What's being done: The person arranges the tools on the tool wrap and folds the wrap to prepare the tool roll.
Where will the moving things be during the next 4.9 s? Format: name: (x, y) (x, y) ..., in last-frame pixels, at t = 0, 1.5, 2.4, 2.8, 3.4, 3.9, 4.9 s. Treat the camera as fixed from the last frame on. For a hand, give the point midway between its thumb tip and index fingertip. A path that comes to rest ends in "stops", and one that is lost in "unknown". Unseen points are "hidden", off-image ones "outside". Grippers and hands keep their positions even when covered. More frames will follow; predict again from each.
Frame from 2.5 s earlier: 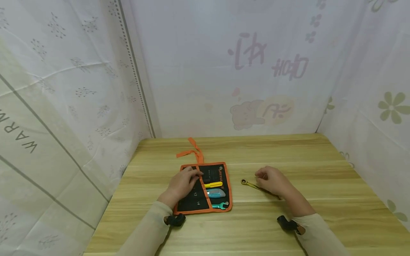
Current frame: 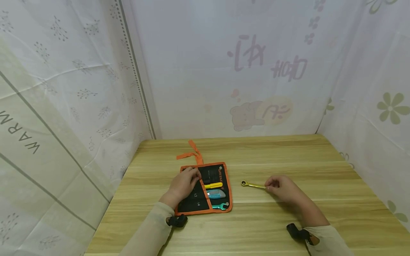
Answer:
gold combination wrench: (258, 186) (247, 181) (234, 173) (229, 171) (224, 171) (218, 173) (213, 173)
right hand: (262, 189) (249, 184) (236, 177) (231, 175) (224, 174) (219, 173) (214, 172)

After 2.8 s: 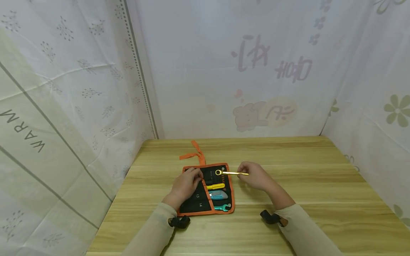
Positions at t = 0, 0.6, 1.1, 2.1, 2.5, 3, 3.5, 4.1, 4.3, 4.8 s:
gold combination wrench: (233, 173) (227, 173) (221, 174) (216, 174) (216, 174) (214, 174) (213, 175) stops
right hand: (233, 176) (227, 175) (221, 174) (216, 173) (216, 172) (213, 174) (215, 176) (211, 175) stops

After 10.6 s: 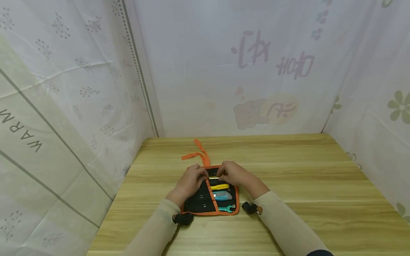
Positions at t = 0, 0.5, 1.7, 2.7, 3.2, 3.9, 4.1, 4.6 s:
black tool wrap with orange trim: (211, 191) (211, 191) (215, 195) (227, 197) (227, 197) (226, 198) (226, 198) (227, 193)
gold combination wrench: (213, 178) (213, 178) (218, 181) (230, 182) stops
left hand: (202, 179) (197, 181) (189, 198) (200, 200) (201, 207) (200, 219) (200, 217) (200, 211)
right hand: (212, 179) (220, 180) (236, 198) (247, 202) (248, 209) (247, 223) (247, 223) (247, 215)

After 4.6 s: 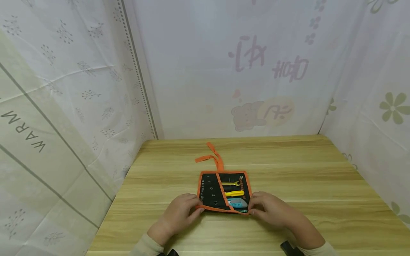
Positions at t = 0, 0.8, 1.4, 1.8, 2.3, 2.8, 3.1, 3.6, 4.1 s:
gold combination wrench: (227, 183) (227, 183) (227, 183) (227, 183) (227, 183) (227, 185) (227, 187) (228, 191) (228, 195)
left hand: (198, 211) (198, 205) (200, 200) (202, 206) stops
right hand: (244, 214) (242, 208) (240, 205) (237, 210) (238, 211) (238, 209) (238, 208) (240, 205) (239, 203)

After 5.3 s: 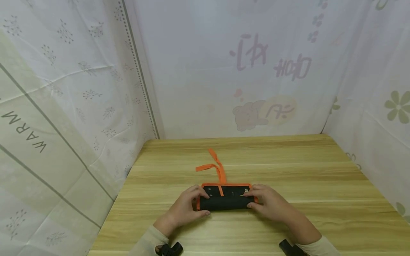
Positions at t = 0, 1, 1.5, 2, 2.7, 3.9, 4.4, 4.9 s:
black tool wrap with orange trim: (226, 198) (226, 200) (226, 203) (225, 206) (224, 207) (225, 203) stops

